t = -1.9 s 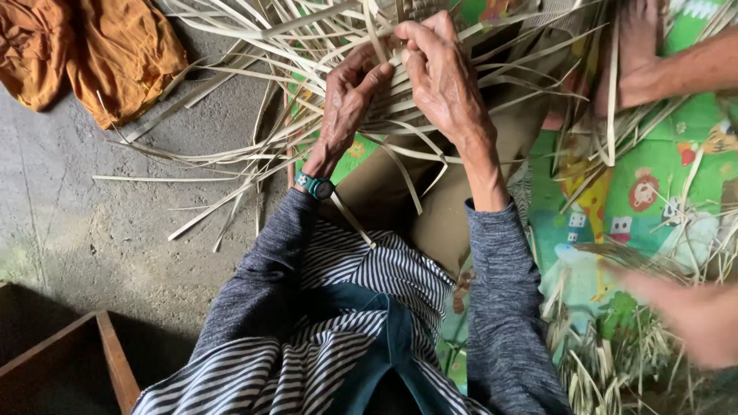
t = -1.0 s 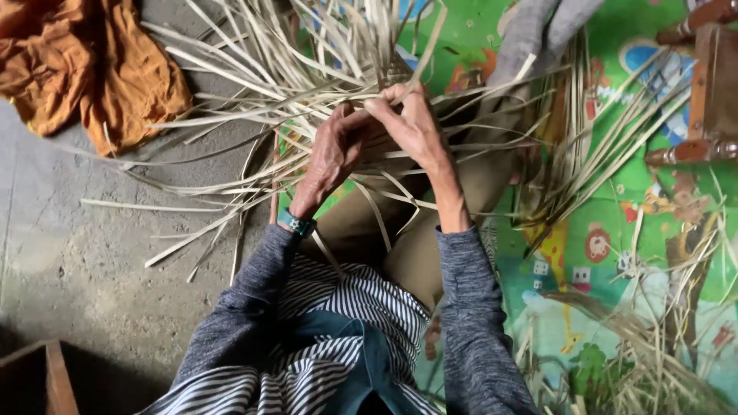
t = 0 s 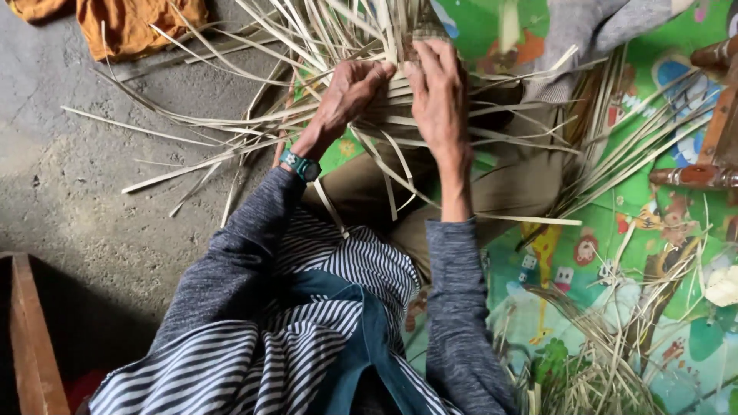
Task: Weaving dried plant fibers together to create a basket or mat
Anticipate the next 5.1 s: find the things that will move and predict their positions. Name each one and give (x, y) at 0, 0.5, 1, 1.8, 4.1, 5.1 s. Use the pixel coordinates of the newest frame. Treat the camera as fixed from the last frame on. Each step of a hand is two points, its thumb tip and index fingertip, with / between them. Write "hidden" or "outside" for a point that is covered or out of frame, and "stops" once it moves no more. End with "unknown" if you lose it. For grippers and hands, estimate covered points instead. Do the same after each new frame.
partly woven straw basket: (398, 75) (402, 71) (411, 69) (415, 71) hidden (404, 70)
left hand: (391, 63)/(372, 95) (386, 86)/(380, 89) (357, 101)/(357, 69) (372, 81)/(364, 44) outside/(357, 5) (364, 70)/(353, 96)
right hand: (417, 58)/(419, 39) (383, 106)/(428, 44) (409, 112)/(453, 35) (416, 106)/(458, 22) unknown

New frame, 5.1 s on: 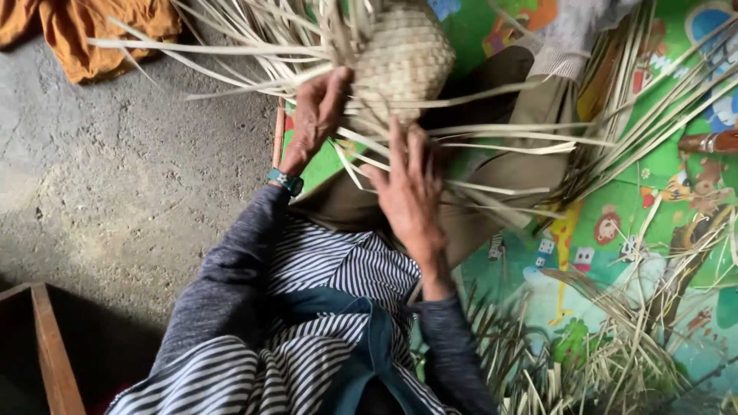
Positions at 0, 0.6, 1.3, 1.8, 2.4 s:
left hand: (349, 72)/(341, 101) (340, 75)/(346, 95) (341, 82)/(344, 104) (351, 61)/(366, 64) (340, 59)/(347, 57)
right hand: (366, 167)/(397, 118) (390, 129)/(414, 83) (392, 118)/(404, 88) (383, 140)/(390, 131) (388, 111)/(398, 74)

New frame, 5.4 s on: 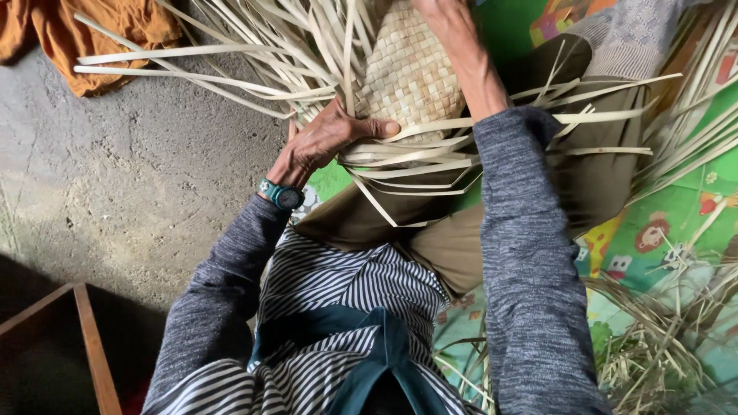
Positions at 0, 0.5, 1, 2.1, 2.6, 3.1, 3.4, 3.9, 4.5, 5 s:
partly woven straw basket: (406, 78) (448, 97) (448, 74) (442, 148) (468, 105) (486, 119) (474, 96) (470, 97) (494, 116) (480, 118)
left hand: (356, 115)/(345, 127) (377, 82)/(416, 65) (407, 34)/(414, 36) (406, 164)/(394, 167) (402, 109)/(394, 150) (475, 133)/(445, 145) (424, 90)/(413, 95) (426, 107)/(420, 98) (468, 118)/(439, 135) (449, 145)/(443, 141)

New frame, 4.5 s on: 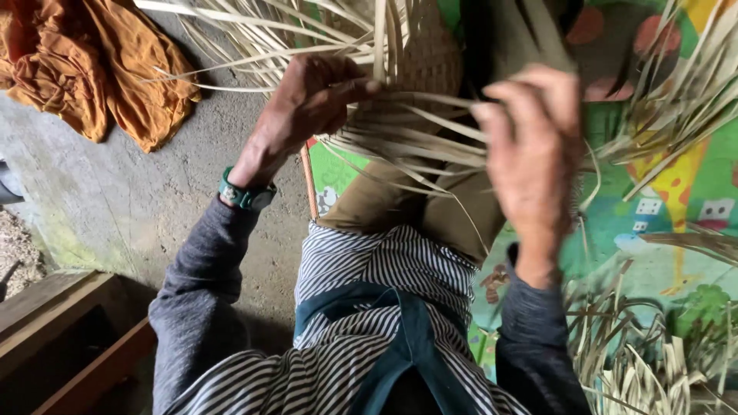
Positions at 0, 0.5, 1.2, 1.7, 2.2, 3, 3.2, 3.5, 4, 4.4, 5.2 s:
partly woven straw basket: (406, 75) (401, 80) (405, 82) (393, 81) (386, 81) (386, 77) (384, 81) (388, 83) (390, 86) (396, 83) (389, 89)
left hand: (379, 84)/(361, 107) (369, 113)/(373, 111) (364, 119)/(373, 119) (378, 103)/(383, 103) (370, 106)/(381, 109) (365, 115)/(378, 101) (369, 121)/(376, 106) (375, 114)/(375, 115) (378, 100)/(377, 111) (379, 100)/(385, 110) (369, 101)/(386, 86)
right hand: (479, 101)/(490, 96) (395, 93)/(399, 98) (381, 108)/(387, 93) (460, 108)/(478, 68) (391, 88)/(391, 76) (394, 91)/(395, 93) (391, 84)/(391, 89) (397, 97)/(401, 96) (405, 101)/(401, 101) (537, 101)/(528, 102) (378, 105)/(392, 88)

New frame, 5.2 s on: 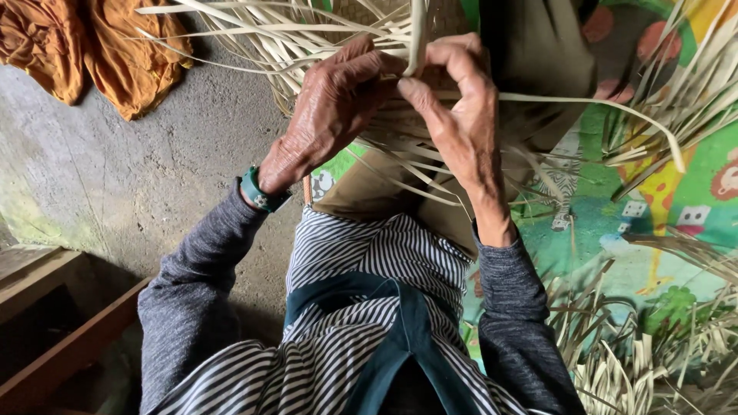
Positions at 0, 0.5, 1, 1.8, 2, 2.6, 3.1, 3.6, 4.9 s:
partly woven straw basket: (417, 67) (421, 70) (412, 62) (405, 65) (403, 67) (407, 66) (393, 67) (393, 66) (381, 77)
left hand: (392, 79)/(414, 64) (406, 82)/(417, 68) (392, 59)/(397, 61) (390, 68)/(391, 48) (398, 65)/(402, 57) (406, 51)/(400, 40) (388, 73)/(393, 73) (387, 95)/(382, 86) (351, 75)/(335, 96)
right hand: (406, 83)/(420, 67) (553, 57)/(528, 54) (422, 49)/(418, 30) (417, 66)/(421, 68) (418, 65)/(421, 70) (422, 69)/(425, 73) (407, 68)/(411, 72) (401, 73)/(404, 77) (571, 88)/outside

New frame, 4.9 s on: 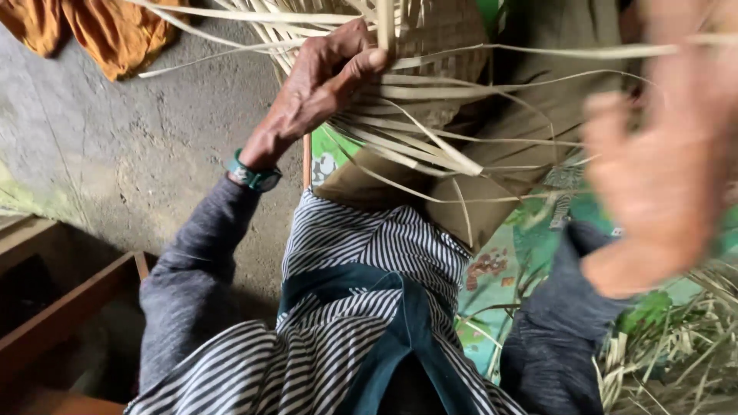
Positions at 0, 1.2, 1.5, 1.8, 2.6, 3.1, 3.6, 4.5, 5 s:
partly woven straw basket: (415, 60) (398, 109) (404, 102) (394, 105) (377, 102) (376, 107) (385, 95) (379, 84) (378, 88)
left hand: (383, 54)/(360, 76) (401, 100)/(379, 115) (380, 91)/(358, 116) (345, 122)/(366, 114) (345, 106)/(371, 101) (344, 141)/(363, 132) (369, 124)/(344, 131) (374, 85)/(375, 87) (385, 109)/(386, 109)
right hand: (622, 92)/outside (457, 96)/(446, 97) (723, 57)/(730, 71) (501, 138)/(488, 114) (400, 126)/(398, 126) (367, 138)/(392, 133) (396, 121)/(412, 127) (404, 90)/(401, 78) (461, 108)/(459, 100)

